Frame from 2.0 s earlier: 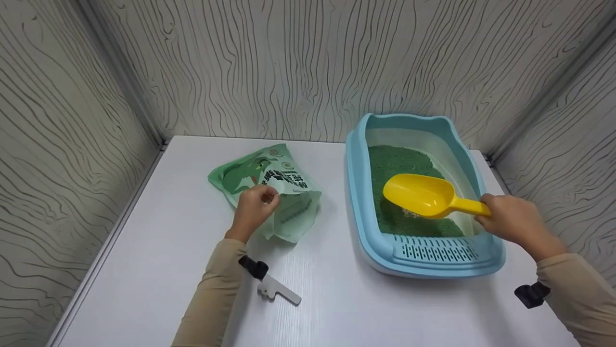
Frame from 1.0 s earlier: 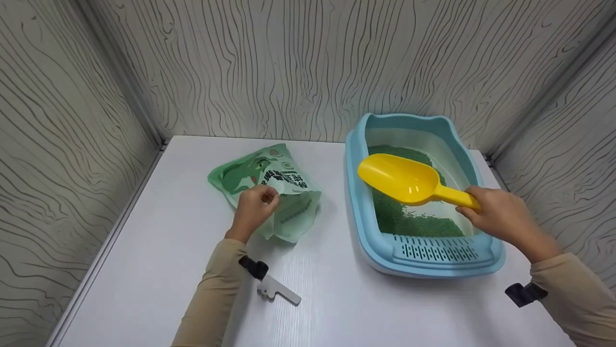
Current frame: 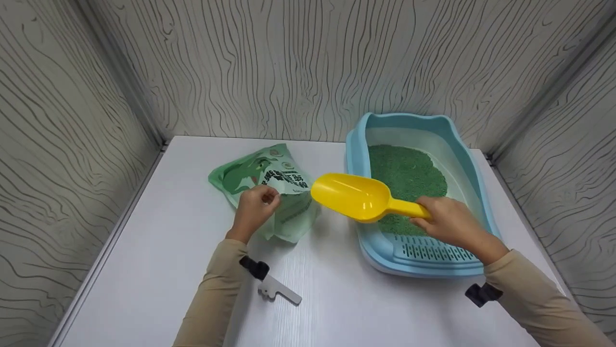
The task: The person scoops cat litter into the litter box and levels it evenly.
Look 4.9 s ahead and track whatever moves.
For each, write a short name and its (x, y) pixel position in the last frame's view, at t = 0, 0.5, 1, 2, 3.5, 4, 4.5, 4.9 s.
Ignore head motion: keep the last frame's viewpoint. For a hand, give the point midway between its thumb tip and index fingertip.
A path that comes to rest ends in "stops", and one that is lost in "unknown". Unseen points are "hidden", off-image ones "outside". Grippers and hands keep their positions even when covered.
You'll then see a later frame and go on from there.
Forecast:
yellow plastic scoop: (363, 200) (347, 210) (337, 219) (325, 217) (317, 213) (308, 207) (301, 203) (299, 203)
right hand: (420, 224) (403, 231) (389, 238) (370, 239) (349, 240) (334, 232) (319, 230) (318, 231)

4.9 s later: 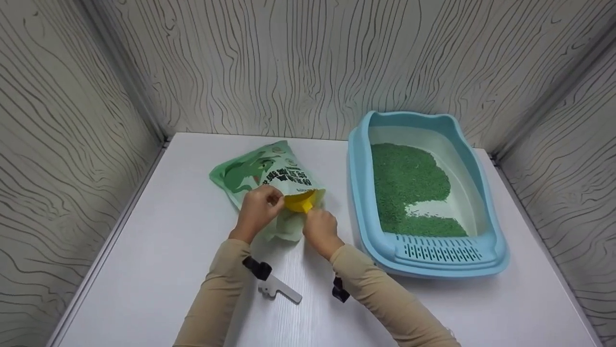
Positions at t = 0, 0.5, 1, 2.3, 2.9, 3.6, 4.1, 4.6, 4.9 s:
yellow plastic scoop: (300, 201) (304, 203) (306, 206) (305, 207) (303, 212) (304, 215) (307, 216) (310, 219) (313, 220)
right hand: (319, 230) (327, 233) (331, 238) (332, 239) (332, 242) (339, 247) (348, 249) (355, 253) (361, 253)

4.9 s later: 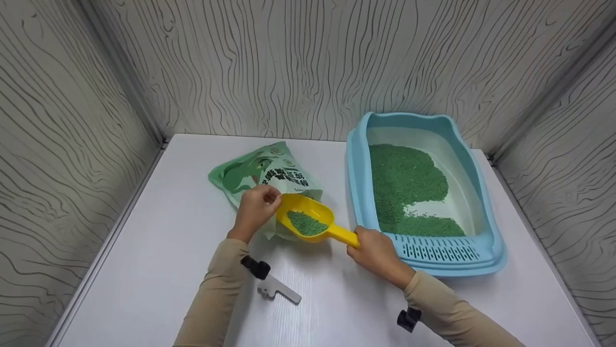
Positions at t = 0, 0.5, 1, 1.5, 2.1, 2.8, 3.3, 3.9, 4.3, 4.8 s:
yellow plastic scoop: (312, 221) (318, 221) (325, 219) (332, 221) (337, 220) (348, 211) (362, 201) (382, 193) (393, 191) (409, 193)
right hand: (359, 253) (368, 251) (378, 249) (389, 248) (397, 247) (409, 240) (423, 233) (443, 227) (453, 228) (468, 233)

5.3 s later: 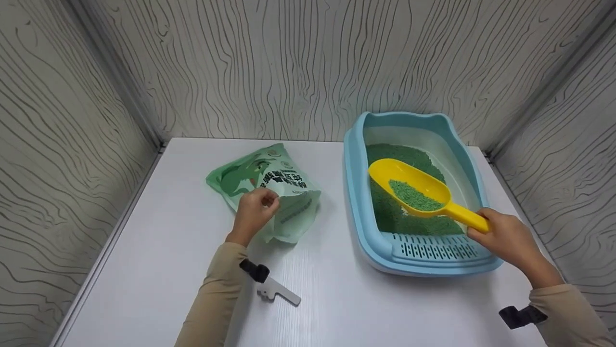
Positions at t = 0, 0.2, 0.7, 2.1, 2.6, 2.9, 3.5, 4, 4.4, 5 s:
yellow plastic scoop: (420, 193) (425, 193) (436, 201) (450, 213) (451, 214) (453, 212) (456, 208) (455, 208) (455, 206) (450, 200)
right hand: (480, 233) (483, 234) (494, 239) (509, 241) (510, 238) (513, 235) (516, 231) (517, 230) (517, 229) (512, 226)

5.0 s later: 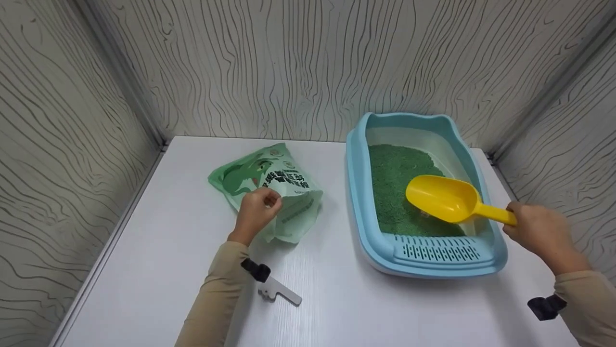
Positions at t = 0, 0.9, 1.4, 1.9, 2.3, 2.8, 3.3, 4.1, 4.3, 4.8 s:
yellow plastic scoop: (452, 201) (431, 190) (411, 192) (386, 200) (368, 207) (349, 213) (336, 216) (323, 218) (320, 219) (313, 220)
right hand: (514, 228) (494, 221) (473, 223) (447, 226) (426, 229) (407, 233) (392, 234) (373, 236) (370, 236) (362, 237)

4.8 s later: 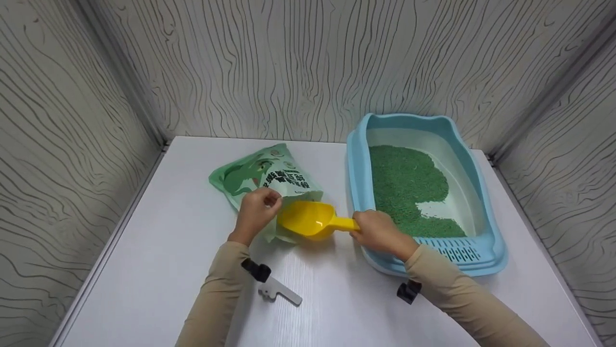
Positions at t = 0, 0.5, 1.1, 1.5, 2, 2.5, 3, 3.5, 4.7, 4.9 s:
yellow plastic scoop: (314, 221) (311, 222) (305, 221) (303, 220) (301, 219) (292, 212) stops
right hand: (362, 238) (355, 242) (340, 244) (336, 242) (330, 240) (312, 234) (307, 227) (307, 227) (317, 239) (316, 237)

